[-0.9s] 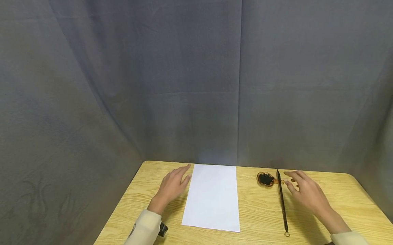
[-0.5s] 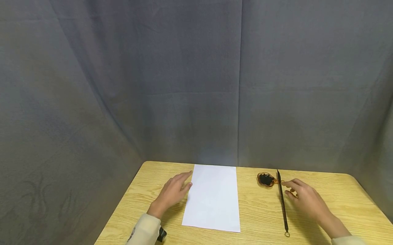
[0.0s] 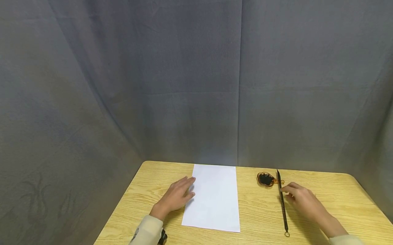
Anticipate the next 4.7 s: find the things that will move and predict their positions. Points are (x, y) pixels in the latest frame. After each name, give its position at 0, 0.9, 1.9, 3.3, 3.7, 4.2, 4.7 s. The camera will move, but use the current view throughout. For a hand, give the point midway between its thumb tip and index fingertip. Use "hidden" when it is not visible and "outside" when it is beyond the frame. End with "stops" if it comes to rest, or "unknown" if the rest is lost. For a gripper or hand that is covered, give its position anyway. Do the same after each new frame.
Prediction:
dark calligraphy brush: (282, 200) (282, 200) (281, 199) (278, 181) (279, 179) (283, 174) (287, 169)
right hand: (278, 190) (277, 197) (275, 197) (273, 178) (273, 175) (277, 171) (278, 166)

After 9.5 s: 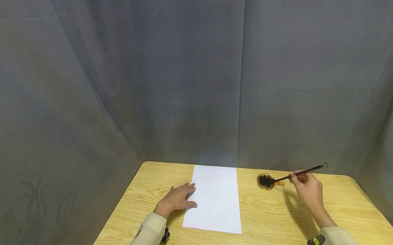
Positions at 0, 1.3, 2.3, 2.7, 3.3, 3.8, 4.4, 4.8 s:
dark calligraphy brush: (295, 174) (298, 169) (300, 174) (300, 173) (299, 169) (299, 169) (301, 171) (305, 169)
right hand: (287, 171) (290, 165) (292, 170) (293, 169) (292, 165) (291, 166) (294, 167) (296, 166)

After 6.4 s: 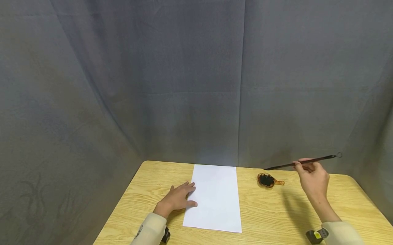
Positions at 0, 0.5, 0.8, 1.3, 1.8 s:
dark calligraphy brush: (300, 163) (296, 162) (293, 161) (285, 159) (276, 158)
right hand: (292, 160) (288, 159) (285, 159) (277, 157) (270, 156)

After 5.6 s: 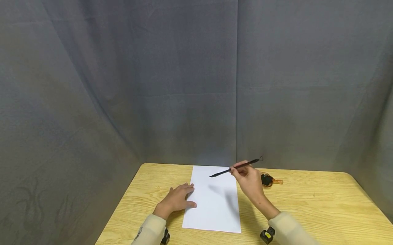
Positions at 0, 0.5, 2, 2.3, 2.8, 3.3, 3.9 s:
dark calligraphy brush: (234, 168) (229, 173) (221, 183) (221, 185) (221, 187) stops
right hand: (231, 166) (225, 170) (218, 179) (218, 181) (217, 184) stops

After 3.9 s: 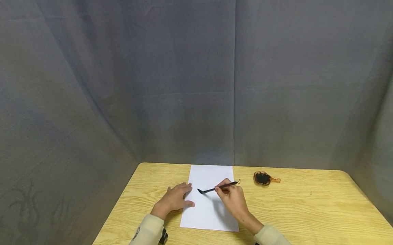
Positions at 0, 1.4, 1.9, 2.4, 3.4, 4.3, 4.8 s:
dark calligraphy brush: (219, 188) (223, 188) (225, 189) (228, 188) (231, 188) (236, 188) (239, 188)
right hand: (216, 184) (220, 185) (222, 185) (225, 185) (227, 185) (232, 185) (234, 186)

